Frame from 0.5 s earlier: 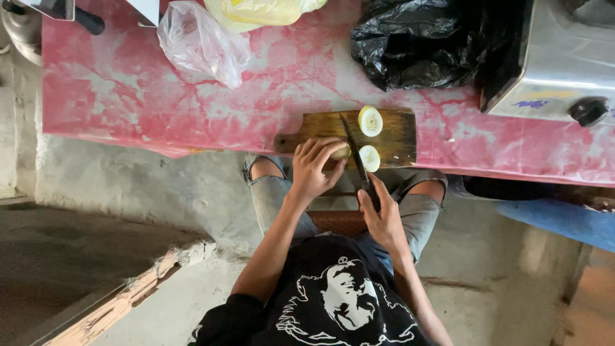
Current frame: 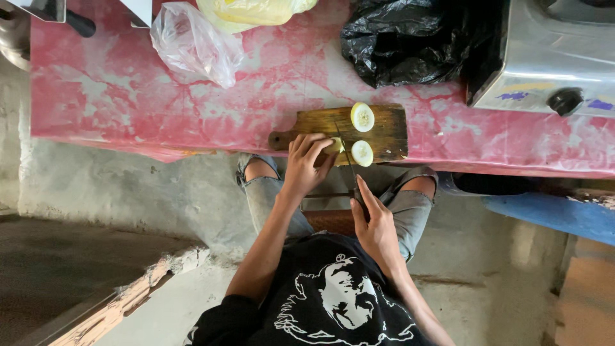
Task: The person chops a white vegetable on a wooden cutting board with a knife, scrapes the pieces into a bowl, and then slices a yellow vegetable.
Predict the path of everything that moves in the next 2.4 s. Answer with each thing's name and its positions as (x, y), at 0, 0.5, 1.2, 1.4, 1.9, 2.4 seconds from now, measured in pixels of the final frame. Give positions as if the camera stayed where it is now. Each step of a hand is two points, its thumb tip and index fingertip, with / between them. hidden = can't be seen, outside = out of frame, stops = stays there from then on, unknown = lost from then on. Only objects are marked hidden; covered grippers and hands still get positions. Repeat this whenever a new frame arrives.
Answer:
dark-handled kitchen knife: (351, 169) (346, 159) (346, 157) (347, 157) (341, 148) (340, 155)
right hand: (353, 200)/(360, 176) (350, 189)/(356, 162) (349, 187)/(354, 162) (347, 187)/(354, 163) (345, 180)/(349, 153) (343, 184)/(349, 160)

